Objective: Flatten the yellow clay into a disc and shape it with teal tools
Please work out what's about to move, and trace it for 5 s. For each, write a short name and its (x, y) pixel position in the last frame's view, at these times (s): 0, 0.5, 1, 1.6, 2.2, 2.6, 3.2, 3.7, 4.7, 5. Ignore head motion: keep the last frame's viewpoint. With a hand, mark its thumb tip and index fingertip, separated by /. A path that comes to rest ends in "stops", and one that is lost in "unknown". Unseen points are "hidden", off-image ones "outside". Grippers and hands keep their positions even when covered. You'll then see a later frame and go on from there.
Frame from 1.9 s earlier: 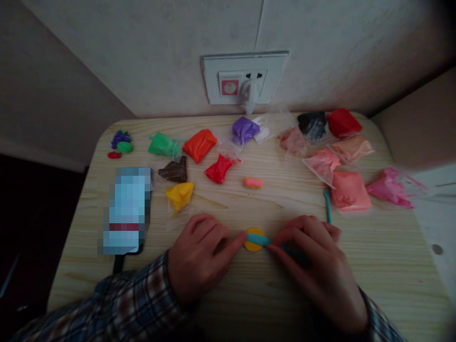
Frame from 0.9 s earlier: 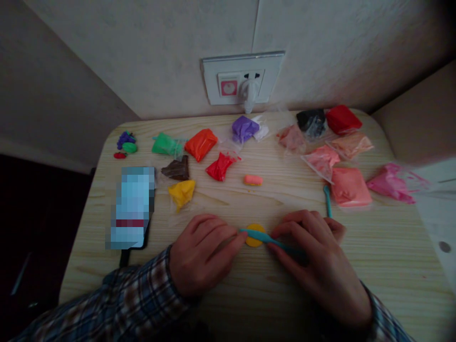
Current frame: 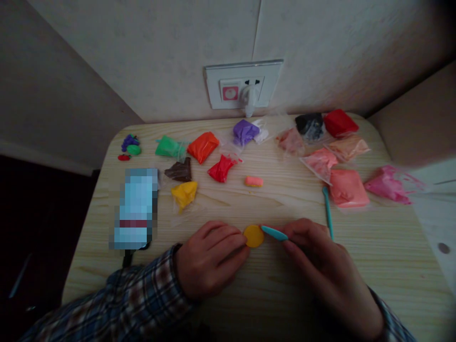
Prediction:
yellow clay disc: (253, 236) (255, 233) (264, 220) (256, 231) (247, 227) stops
teal flat-bladed sculpting tool: (289, 239) (289, 243) (287, 239) (271, 245) (281, 234) (266, 239) (259, 237) stops
left hand: (243, 256)/(252, 253) (244, 259)/(254, 252) (245, 259)/(254, 250) (241, 251)/(246, 247) (242, 250)/(247, 247) (230, 245)/(239, 246) (233, 244)/(234, 243) (238, 243)/(238, 237) (235, 249)/(239, 240) (234, 248)/(238, 239)
right hand: (284, 243)/(279, 239) (282, 247)/(277, 243) (282, 242)/(278, 240) (272, 250)/(266, 247) (282, 238)/(279, 237) (268, 241)/(266, 242) (262, 238)/(261, 237) (262, 241)/(257, 239) (264, 239)/(258, 234) (264, 239)/(258, 233)

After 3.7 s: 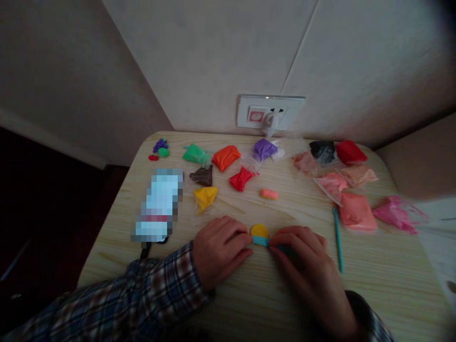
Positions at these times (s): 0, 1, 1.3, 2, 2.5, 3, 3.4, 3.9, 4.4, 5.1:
teal flat-bladed sculpting tool: (273, 244) (274, 243) (274, 244) (276, 246) (277, 247) (278, 245) (276, 246) (275, 246) (274, 245) (288, 236)
left hand: (254, 247)/(252, 242) (252, 252)/(255, 244) (250, 251)/(254, 244) (250, 248)/(253, 242) (246, 247)/(255, 239) (249, 245)/(252, 245) (251, 245)/(250, 245) (251, 245)/(252, 245) (251, 245)/(252, 245) (261, 252)/(264, 223)
right hand: (275, 249)/(270, 247) (277, 247)/(271, 242) (277, 247)/(272, 241) (276, 250)/(274, 243) (282, 248)/(277, 245) (278, 246)/(276, 245) (277, 247)/(273, 246) (278, 248)/(273, 246) (278, 249)/(273, 247) (296, 242)/(294, 243)

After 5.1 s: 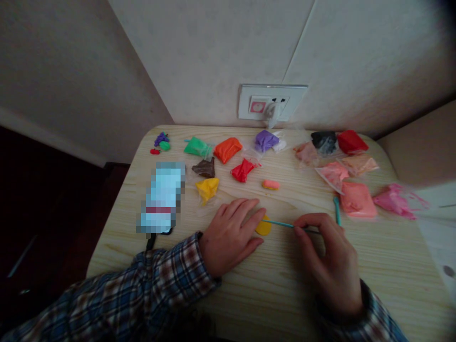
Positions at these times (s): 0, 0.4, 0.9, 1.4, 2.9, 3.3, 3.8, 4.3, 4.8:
teal flat-bladed sculpting tool: (291, 225) (298, 224) (298, 226) (282, 230) (275, 230) (274, 229) (272, 231) (268, 230) (279, 227)
left hand: (264, 241)/(267, 213) (265, 229)/(265, 218) (261, 226)/(258, 226) (245, 222)/(251, 222) (247, 222)/(240, 225) (247, 222)/(239, 227) (248, 225)/(240, 227) (256, 230)/(243, 226) (261, 246)/(255, 210)
right hand: (299, 231)/(296, 232) (302, 227)/(300, 226) (301, 230)/(300, 228) (288, 233)/(284, 230) (272, 231)/(272, 229) (271, 230)/(271, 230) (269, 236)/(270, 228) (271, 233)/(271, 231) (280, 230)/(280, 231)

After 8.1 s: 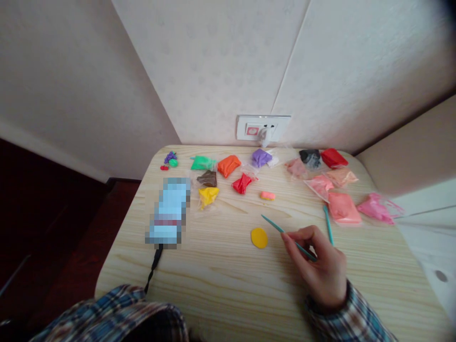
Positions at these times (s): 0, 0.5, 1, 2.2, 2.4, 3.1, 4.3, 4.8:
teal flat-bladed sculpting tool: (288, 237) (289, 240) (289, 234) (302, 233) (301, 233) (299, 234) (288, 227) (274, 233)
right hand: (285, 237)/(291, 244) (285, 241)/(291, 248) (287, 236)/(292, 244) (300, 233)/(305, 239) (299, 233)/(304, 239) (296, 233)/(300, 237) (290, 229)/(290, 232) (274, 235)/(272, 234)

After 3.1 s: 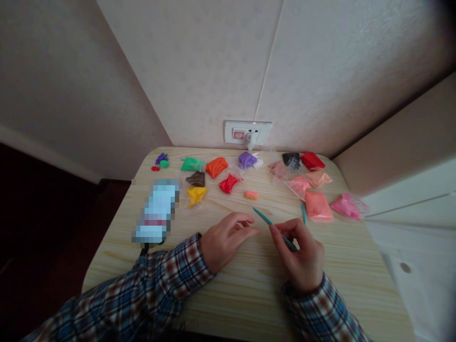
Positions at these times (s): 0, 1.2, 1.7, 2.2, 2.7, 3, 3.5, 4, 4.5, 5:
teal flat-bladed sculpting tool: (275, 229) (266, 224) (254, 230) (253, 233) stops
left hand: (244, 234)/(260, 233) (234, 220)/(239, 215) (230, 221)/(229, 223) (233, 226)/(227, 230) (232, 228)/(226, 236) (233, 227)/(227, 231) (233, 228)/(226, 230) (230, 225)/(223, 230) (232, 230)/(221, 233) (232, 227)/(222, 230)
right hand: (272, 228)/(276, 233) (268, 225)/(268, 228) (255, 231)/(253, 230) (252, 234)/(251, 234) stops

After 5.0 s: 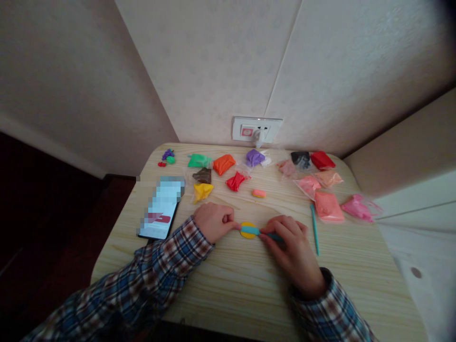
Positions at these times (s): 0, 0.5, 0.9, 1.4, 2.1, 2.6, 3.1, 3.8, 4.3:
teal flat-bladed sculpting tool: (261, 233) (260, 232) (261, 233) (258, 232) (259, 232) (262, 234) (268, 226) (271, 225) (266, 225)
left hand: (239, 225)/(229, 227) (239, 223)/(229, 228) (240, 224)/(228, 227) (239, 224)/(229, 227) (247, 241)/(249, 220) (249, 236)/(248, 223) (245, 223)/(246, 222) (243, 222)/(248, 218) (240, 219)/(238, 221)
right hand: (262, 234)/(262, 234) (262, 234)/(261, 234) (262, 235)/(261, 234) (261, 236)/(261, 234) (263, 235)/(260, 234) (265, 233)/(261, 233) (271, 229)/(268, 230) (273, 230)/(270, 229) (269, 229)/(266, 227)

